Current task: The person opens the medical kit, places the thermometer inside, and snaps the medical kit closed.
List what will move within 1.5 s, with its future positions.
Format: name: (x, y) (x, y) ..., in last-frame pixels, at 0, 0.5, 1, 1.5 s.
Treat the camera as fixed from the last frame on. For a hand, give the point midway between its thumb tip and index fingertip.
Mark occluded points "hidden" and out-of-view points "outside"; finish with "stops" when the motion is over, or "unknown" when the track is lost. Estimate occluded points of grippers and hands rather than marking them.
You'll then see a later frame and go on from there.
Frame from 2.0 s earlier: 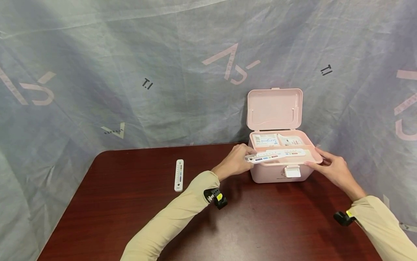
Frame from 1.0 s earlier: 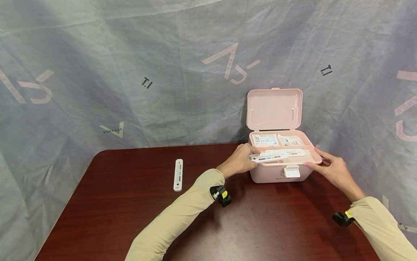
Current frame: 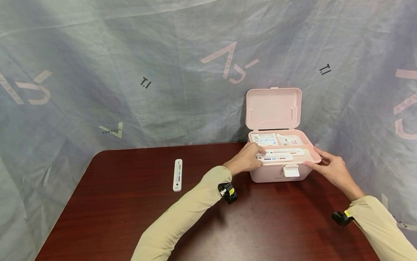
white thermometer in case: (274, 157) (278, 157) (280, 156) (283, 157)
left hand: (263, 158) (267, 157) (269, 157) (273, 157)

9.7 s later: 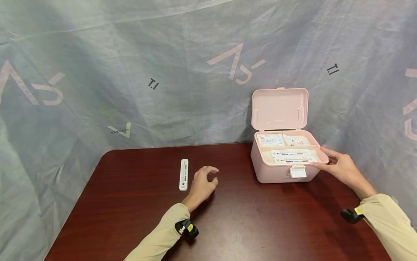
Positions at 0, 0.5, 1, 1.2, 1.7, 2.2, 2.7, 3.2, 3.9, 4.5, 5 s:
white thermometer in case: (184, 175) (184, 175) (184, 175) (184, 175) (184, 175) (184, 173) (185, 172) (186, 173) (191, 174) (197, 172) (201, 173)
left hand: (218, 176) (210, 178) (200, 181) (196, 180) (189, 181) (186, 180) (186, 180) (183, 182) (187, 182) (191, 180) (195, 179)

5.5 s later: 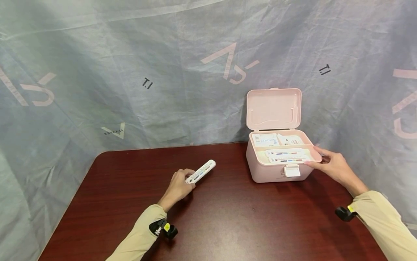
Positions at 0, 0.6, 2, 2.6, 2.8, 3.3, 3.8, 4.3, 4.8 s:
white thermometer in case: (201, 172) (205, 170) (218, 165) (224, 163) (226, 163) (230, 162) (235, 160) (239, 158) (246, 157)
left hand: (194, 179) (199, 177) (211, 173) (216, 170) (218, 170) (222, 168) (226, 166) (231, 164) (237, 161)

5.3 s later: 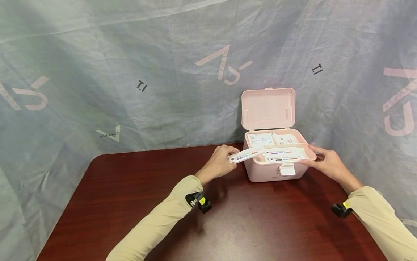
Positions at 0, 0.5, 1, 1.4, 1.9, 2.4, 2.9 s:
white thermometer in case: (246, 154) (249, 154) (252, 153) (255, 152) (259, 152) (263, 152) (267, 152)
left hand: (237, 159) (241, 158) (244, 156) (247, 155) (251, 155) (257, 154) (261, 153)

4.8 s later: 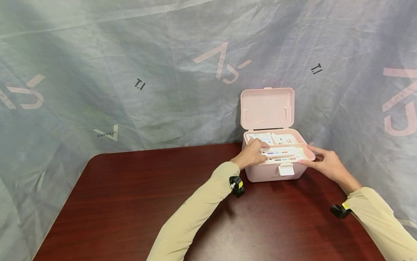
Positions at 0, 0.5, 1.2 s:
left hand: (268, 153) (272, 153) (266, 145)

